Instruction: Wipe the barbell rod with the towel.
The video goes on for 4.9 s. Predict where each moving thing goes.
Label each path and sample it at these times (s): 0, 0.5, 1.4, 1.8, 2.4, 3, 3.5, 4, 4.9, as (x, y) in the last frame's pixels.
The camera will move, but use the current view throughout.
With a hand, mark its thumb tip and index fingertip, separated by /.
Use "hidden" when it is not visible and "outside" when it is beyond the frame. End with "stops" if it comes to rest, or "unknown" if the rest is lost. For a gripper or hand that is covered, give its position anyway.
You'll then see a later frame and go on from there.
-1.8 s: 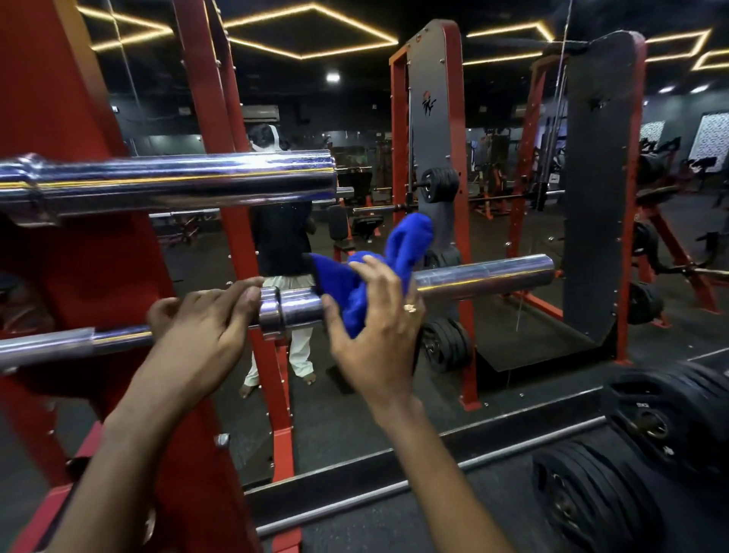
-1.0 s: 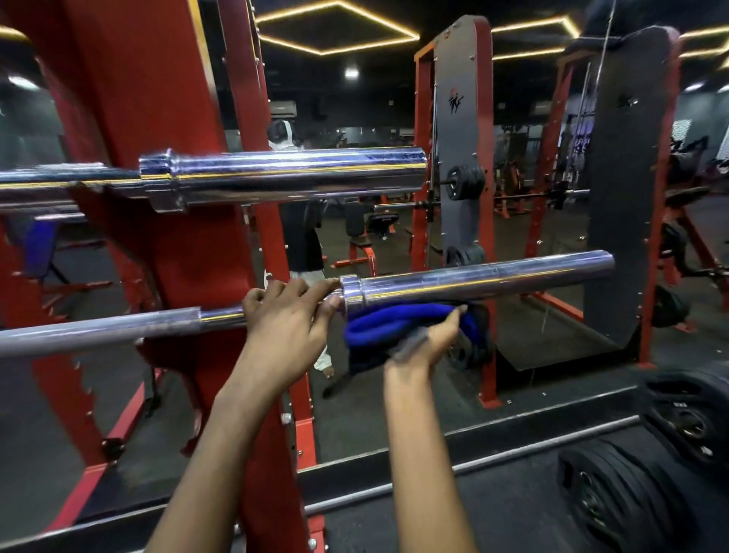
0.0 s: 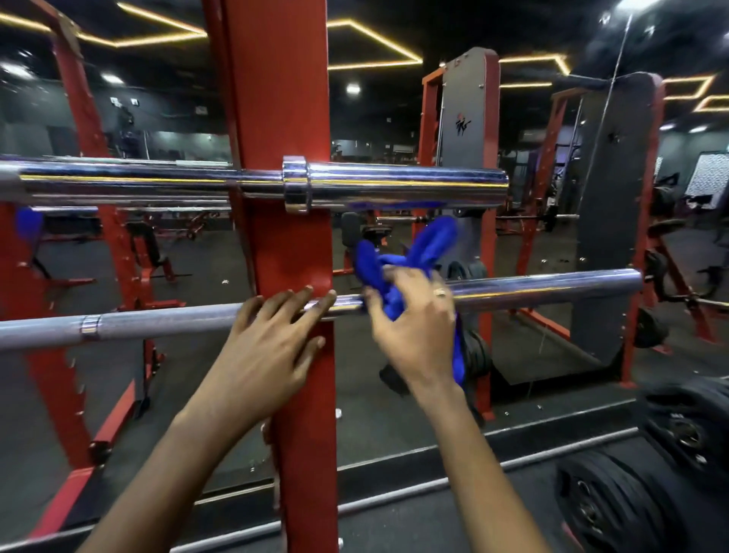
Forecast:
blue towel: (407, 274) (324, 288) (295, 383) (185, 313) (134, 292) (152, 330) (115, 320) (77, 331) (139, 343)
left hand: (318, 339)/(318, 304) (200, 328)/(200, 305) (110, 342)/(127, 309) (51, 350)/(80, 308) (18, 348)/(29, 314) (3, 347)/(27, 313) (6, 342)/(14, 314) (2, 347)/(15, 316) outside
right hand: (372, 297)/(382, 282) (295, 311)/(311, 299) (299, 324)/(311, 323) (155, 323)/(174, 313) (94, 313)/(118, 290) (123, 329)/(152, 295) (100, 315)/(144, 284) (61, 358)/(90, 308) (135, 319)/(194, 320)

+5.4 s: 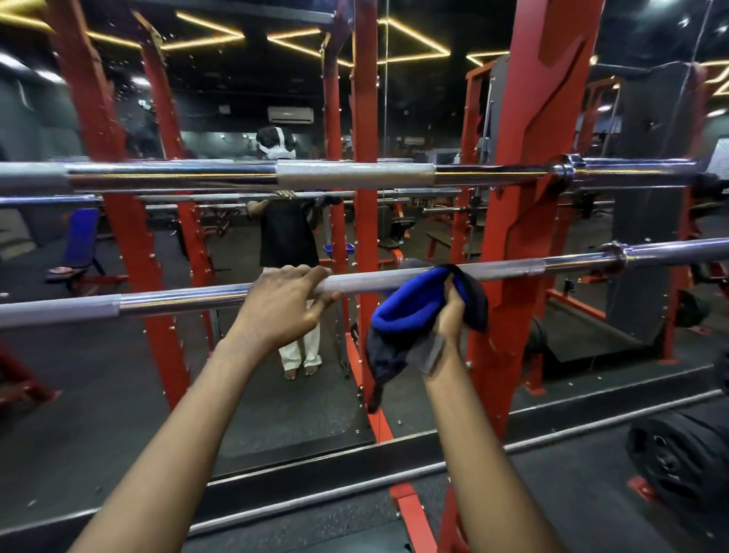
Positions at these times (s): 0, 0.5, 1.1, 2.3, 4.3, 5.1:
blue towel: (416, 314) (442, 300) (424, 300) (415, 292) (224, 376) (240, 316)
left hand: (333, 294)/(322, 278) (316, 291)/(288, 286) (317, 291)/(291, 287) (292, 297)/(295, 269) (110, 310)/(114, 301) (71, 311)/(86, 301)
right hand: (446, 284)/(414, 287) (421, 286)/(456, 264) (432, 265)/(447, 254) (404, 281)/(424, 257) (259, 316)/(265, 318) (248, 280)/(266, 258)

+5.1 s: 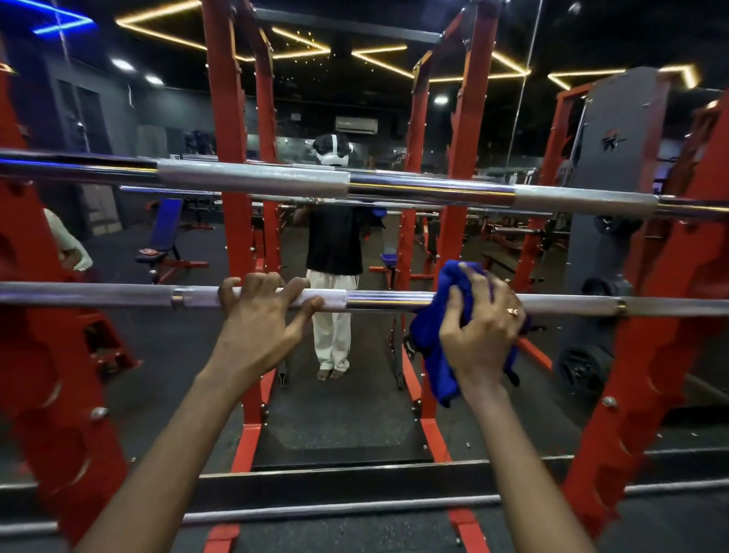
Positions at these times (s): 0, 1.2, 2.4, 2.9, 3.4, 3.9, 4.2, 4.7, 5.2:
blue towel: (441, 323) (411, 341) (276, 355) (316, 322) (319, 327) (262, 327) (170, 335) (161, 334) (166, 330)
left hand: (310, 300)/(303, 292) (223, 293)/(220, 291) (171, 295)/(173, 292) (159, 294)/(157, 286) (156, 292)/(161, 281) (154, 298)/(160, 283) (101, 301)/(112, 280) (0, 301)/(16, 283) outside
right hand: (458, 291)/(468, 271) (419, 312)/(439, 290) (319, 312)/(305, 307) (312, 283)/(352, 260) (316, 283)/(346, 265) (260, 287)/(289, 262) (163, 296)/(192, 262) (154, 293)/(191, 264) (155, 283)/(198, 265)

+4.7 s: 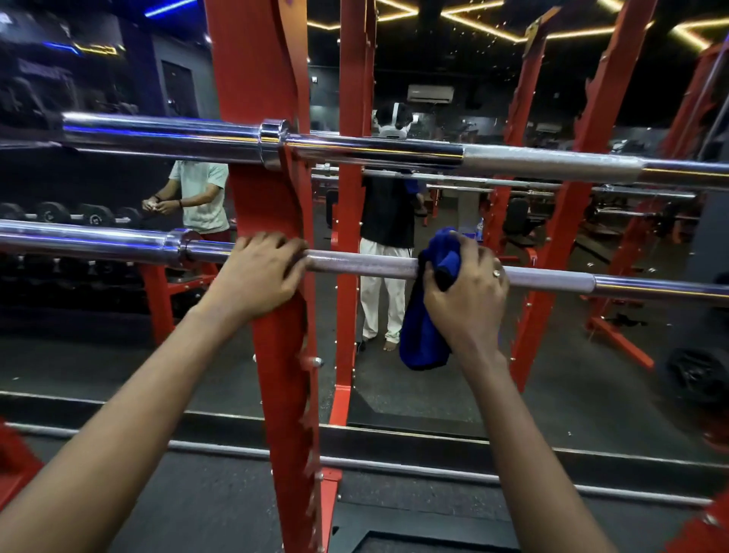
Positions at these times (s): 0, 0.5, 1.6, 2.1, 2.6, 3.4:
blue towel: (426, 302) (428, 299) (360, 299) (357, 296) (350, 293) (202, 277)
left hand: (306, 265)/(300, 250) (273, 259)/(268, 247) (273, 257)/(269, 248) (272, 256)/(269, 250) (265, 266)/(266, 246) (159, 248)/(157, 245)
right hand: (425, 266)/(451, 241) (426, 257)/(454, 242) (346, 255)/(372, 231) (347, 255)/(373, 230) (341, 248)/(371, 232) (202, 239)/(232, 221)

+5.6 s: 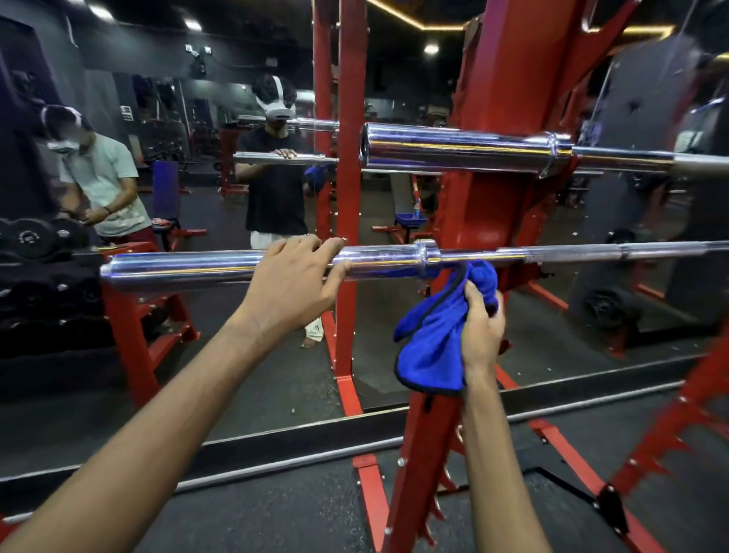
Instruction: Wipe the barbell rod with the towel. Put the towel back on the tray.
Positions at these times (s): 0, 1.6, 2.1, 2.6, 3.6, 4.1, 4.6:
blue towel: (442, 333) (275, 296) (290, 319) (303, 339) (176, 305) (224, 339) (284, 371)
left hand: (341, 262)/(334, 243) (214, 256)/(205, 253) (212, 255)/(203, 252) (191, 259)/(188, 250) (109, 282)/(124, 243) (124, 272)/(127, 251) (113, 276)/(110, 244)
right hand: (465, 281)/(470, 274) (278, 252)/(291, 232) unknown

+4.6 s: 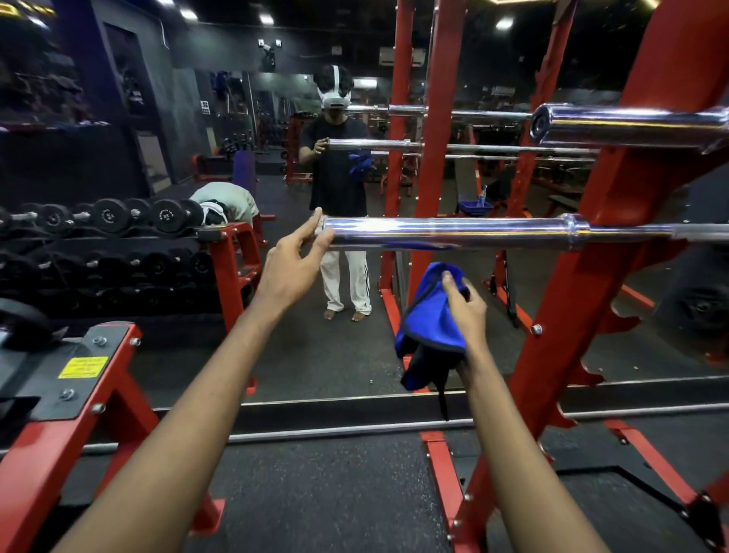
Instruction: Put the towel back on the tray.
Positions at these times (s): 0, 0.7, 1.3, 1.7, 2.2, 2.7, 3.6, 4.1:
blue towel: (433, 325) (374, 358) outside hidden hidden hidden hidden hidden
left hand: (330, 233)/(316, 210) (132, 385)/(101, 374) unknown
right hand: (438, 275)/(435, 275) (342, 312)/(337, 290) outside unknown

